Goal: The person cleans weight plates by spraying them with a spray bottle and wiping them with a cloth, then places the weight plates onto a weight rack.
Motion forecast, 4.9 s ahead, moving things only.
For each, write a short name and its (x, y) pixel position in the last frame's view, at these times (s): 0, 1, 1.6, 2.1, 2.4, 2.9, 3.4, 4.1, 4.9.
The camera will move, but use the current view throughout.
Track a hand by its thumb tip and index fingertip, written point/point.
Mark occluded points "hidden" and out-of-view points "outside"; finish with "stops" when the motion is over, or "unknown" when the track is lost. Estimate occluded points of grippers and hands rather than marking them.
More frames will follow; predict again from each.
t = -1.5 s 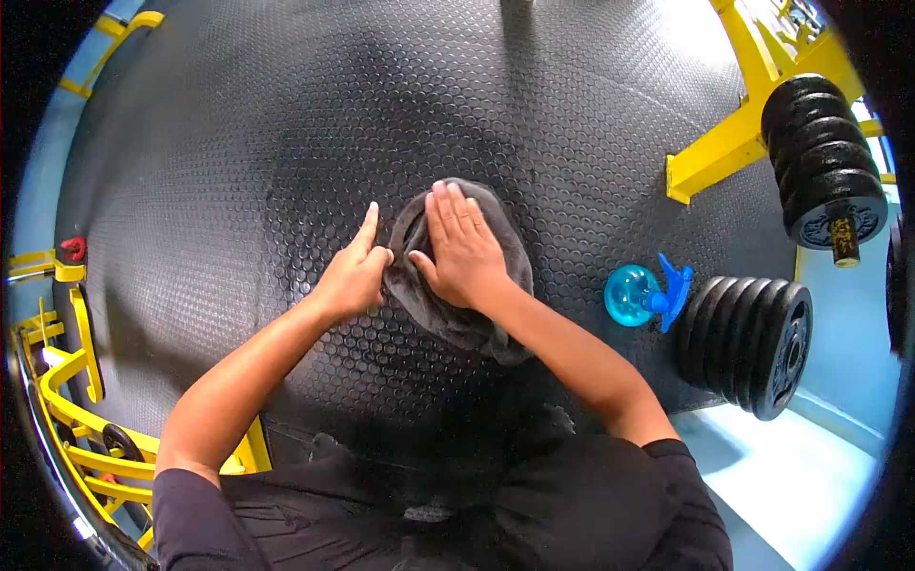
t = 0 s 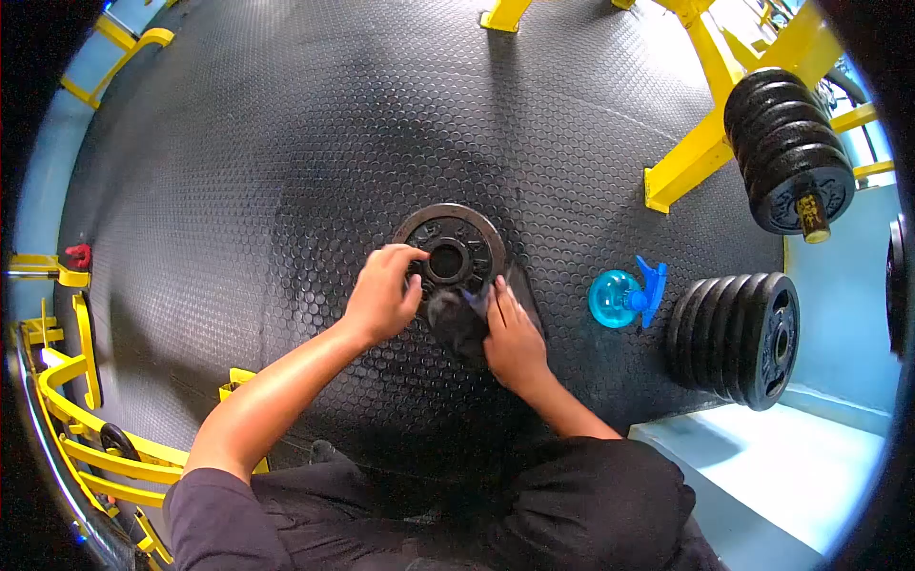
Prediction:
small black weight plate: (449, 257) (500, 280) (453, 297) (447, 281) (451, 244) (446, 278) (465, 271) (471, 322) (795, 254)
gray and blue cloth: (479, 317) (542, 335) (439, 240) (482, 301) (450, 280) (461, 300) (457, 317) (497, 353) (499, 358)
left hand: (418, 280)/(417, 257) (513, 316)/(494, 259) (418, 249)/(449, 250) (406, 257)/(445, 244) (417, 258)/(443, 239) (394, 232)/(451, 243) (427, 234)/(466, 248) (466, 331)/(453, 295) (806, 255)/(798, 194)
right hand: (492, 331)/(495, 290) (570, 345)/(560, 332) (472, 257)/(465, 224) (483, 335)/(481, 299) (422, 344)/(413, 302) (464, 294)/(473, 268) (464, 385)/(454, 347) (526, 337)/(511, 323) (830, 295)/(823, 263)

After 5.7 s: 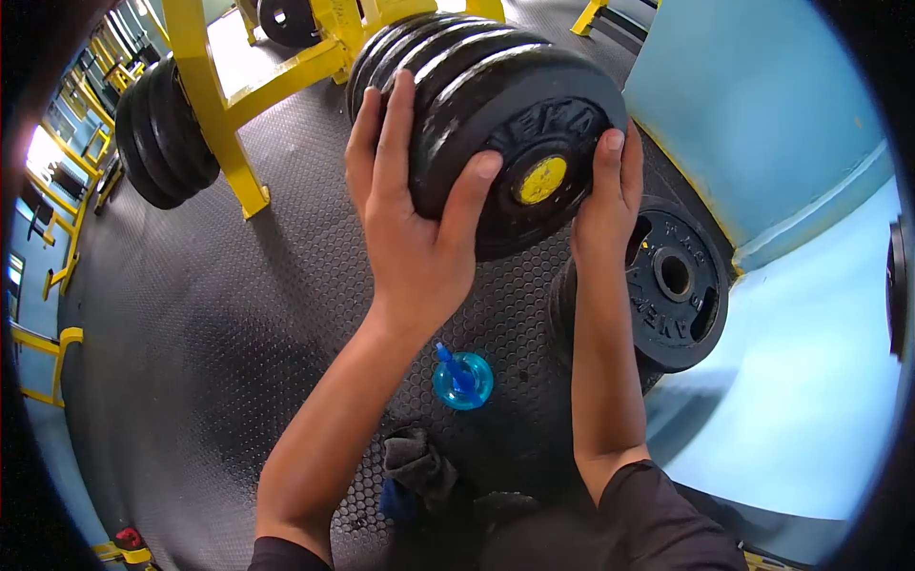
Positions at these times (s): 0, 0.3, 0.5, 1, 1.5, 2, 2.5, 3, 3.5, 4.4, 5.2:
blue spray bottle: (462, 378) (462, 378) (462, 378) (462, 378) (462, 378) (462, 378) (462, 378) (462, 378) (462, 378) (388, 472) (356, 529)
black weight plate with grip slots: (672, 278) (672, 278) (672, 278) (660, 273) (648, 273) (572, 323) (342, 461) (290, 446) (303, 442) (281, 450) (281, 450)
left hand: (489, 165)/(401, 85) (475, 183)/(371, 107) (435, 312)/(377, 257) (626, 258)/(587, 209) (598, 267)/(567, 236) (508, 349)/(485, 318) (296, 482)/(286, 450) (257, 469)/(253, 455) (266, 458)/(244, 439) (262, 488)/(263, 475) (166, 456)/(166, 446)
right hand: (610, 129)/(600, 104) (587, 168)/(612, 137) (541, 350)/(568, 311) (693, 246)/(723, 236) (693, 318)/(714, 297) (651, 336)/(666, 306) (389, 471)/(403, 432) (314, 442)/(320, 411) (330, 453)/(335, 420) (358, 461)/(346, 421) (325, 518)/(332, 511)

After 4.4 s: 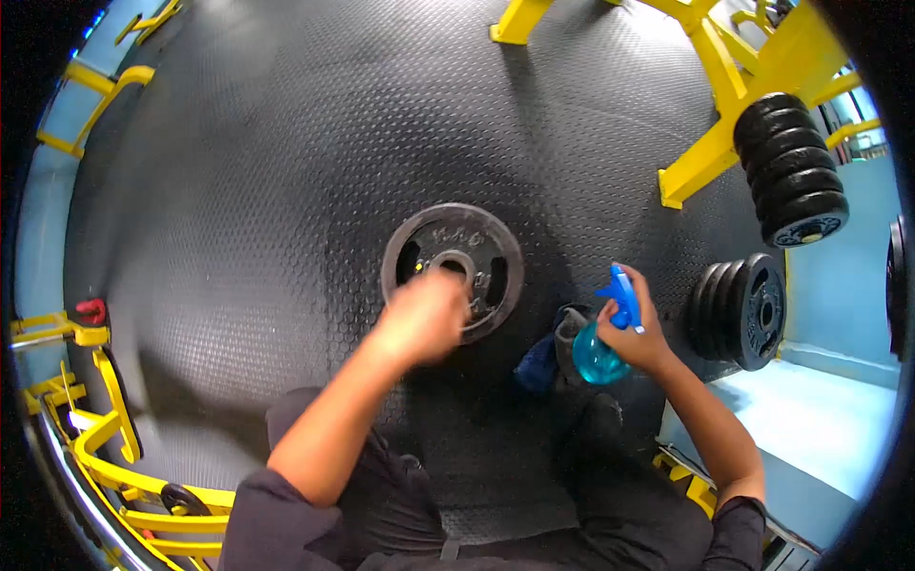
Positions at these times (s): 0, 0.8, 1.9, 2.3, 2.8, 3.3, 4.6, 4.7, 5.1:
gray and blue cloth: (552, 354) (552, 354) (552, 354) (557, 350) (589, 351) (519, 297) (419, 286) (426, 266) (481, 267)
blue spray bottle: (605, 340) (525, 389) (639, 269) stops
left hand: (457, 309)/(456, 294) (285, 220)/(286, 207) (478, 349)/(486, 322) (499, 353)/(505, 325) (584, 376)/(574, 352) (475, 326)/(460, 312) (339, 186)/(330, 173) (338, 186)/(328, 172) (317, 195)/(310, 180)
right hand: (603, 319)/(612, 279) (499, 368)/(505, 362) (593, 334)/(623, 323) (566, 357)/(580, 355) (619, 365)/(616, 356) (489, 321)/(523, 286) (375, 287)/(376, 265) (381, 252)/(395, 231) (486, 277)/(513, 241)

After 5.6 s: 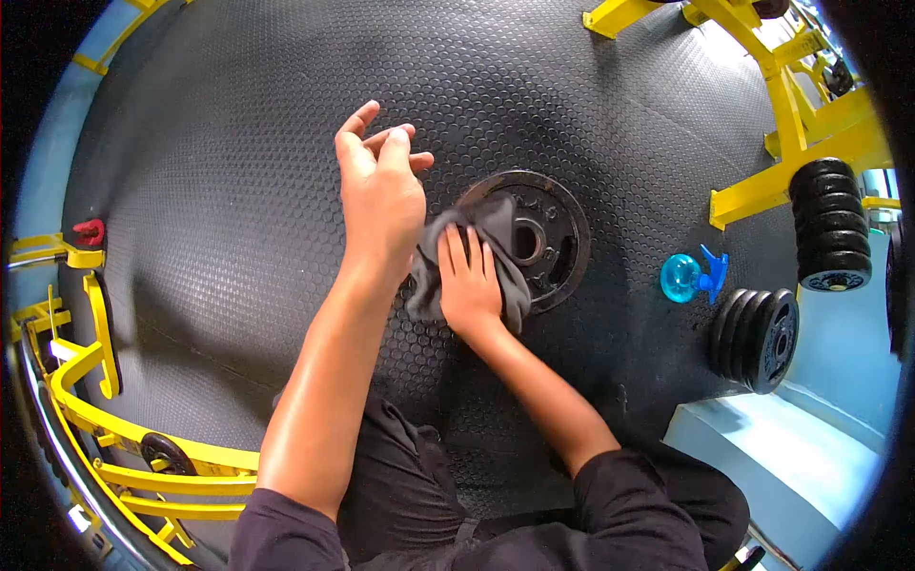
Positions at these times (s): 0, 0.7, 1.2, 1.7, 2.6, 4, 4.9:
gray and blue cloth: (467, 264) (544, 259) (589, 346) (589, 354) (590, 253) (614, 263) (546, 225)
black weight plate with grip slots: (523, 241) (523, 241) (514, 240) (524, 259) (528, 211) (547, 225) (547, 225)
left hand: (393, 130)/(376, 111) (472, 273)/(461, 232) (456, 302)/(475, 241) (491, 338)/(478, 281) (499, 198)/(470, 175) (618, 300)/(608, 280) (430, 267)/(418, 252)
right hand: (449, 275)/(450, 237) (567, 296)/(567, 252) (588, 338)/(592, 306) (566, 333)/(573, 292) (600, 196)/(595, 175) (630, 259)/(649, 237) (486, 273)/(481, 223)

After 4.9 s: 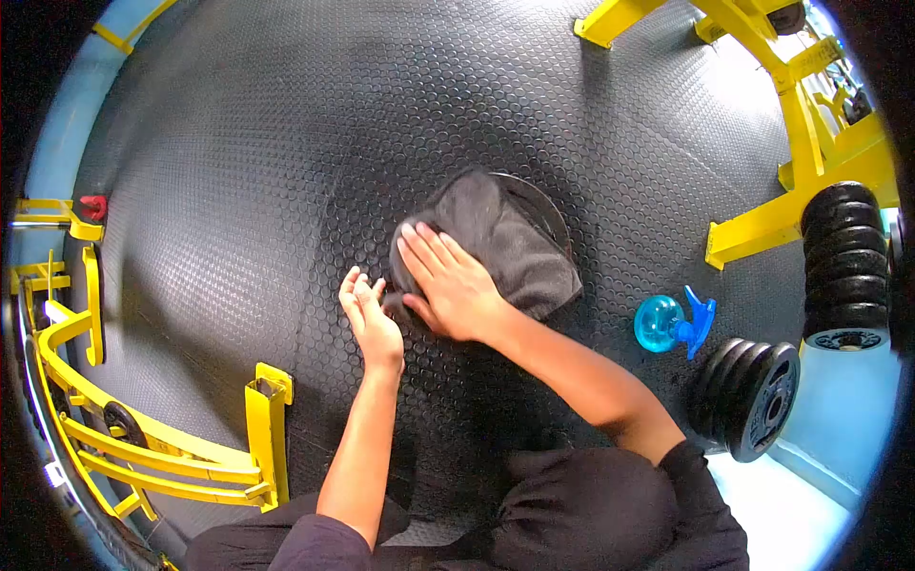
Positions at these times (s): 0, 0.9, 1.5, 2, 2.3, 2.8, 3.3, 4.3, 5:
gray and blue cloth: (486, 250) (500, 260) (438, 279) (541, 327) (555, 358) stops
black weight plate with grip slots: (508, 228) (508, 228) (508, 228) (508, 228) (508, 228) (508, 228) (491, 244) hidden hidden
left hand: (353, 285)/(351, 268) (352, 283)/(351, 266) (372, 284)/(366, 267) (412, 309)/(397, 290) (414, 408)/(374, 359) (365, 262)/(332, 206) (436, 238)/(419, 210) unknown
right hand: (411, 298)/(408, 242) (503, 247)/(520, 198) (414, 271)/(416, 220) (562, 324)/(580, 295) (604, 369)/(624, 345) (559, 327)/(587, 310) (543, 275)/(570, 263) unknown

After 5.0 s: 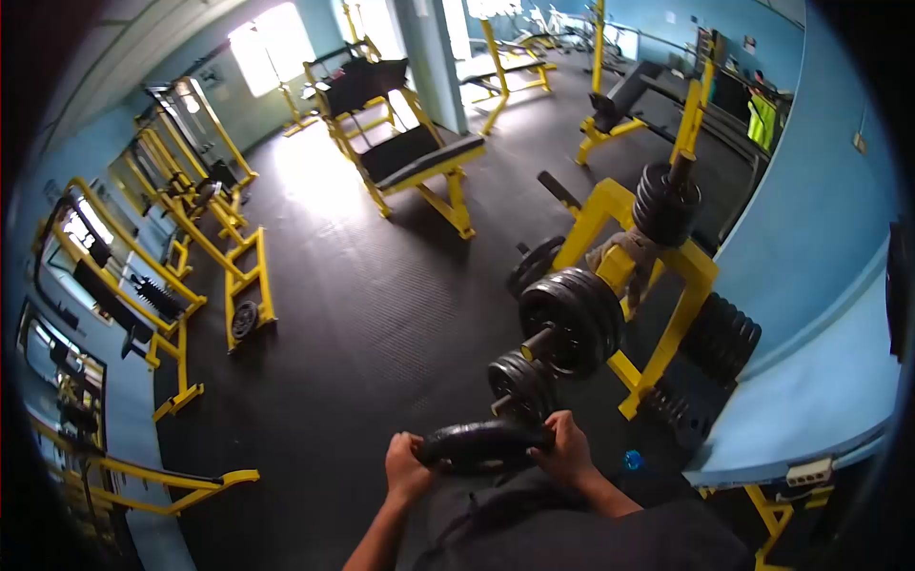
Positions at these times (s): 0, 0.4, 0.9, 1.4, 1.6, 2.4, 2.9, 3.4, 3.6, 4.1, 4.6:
black weight plate with grip slots: (486, 445) (505, 373) (526, 348) (541, 339) (544, 333) (549, 332) (549, 342) (549, 342) (549, 342) (549, 342) hidden
left hand: (443, 460)/(423, 450) (465, 370)/(454, 354) (495, 338)/(494, 319) (510, 328)/(513, 301) (520, 322)/(522, 279) (522, 325)/(532, 286) (495, 396)/(493, 369) (526, 478)/(535, 459) (551, 477)/(554, 460) (648, 453)/(645, 446) (671, 457)/(662, 454)
right hand: (532, 451)/(552, 424) (545, 397)/(566, 381) (558, 383)/(579, 377) (563, 378)/(590, 371) (568, 377)/(604, 366) (574, 367)/(613, 356) (505, 495)/(541, 508) outside outside outside (709, 462)/(712, 465)

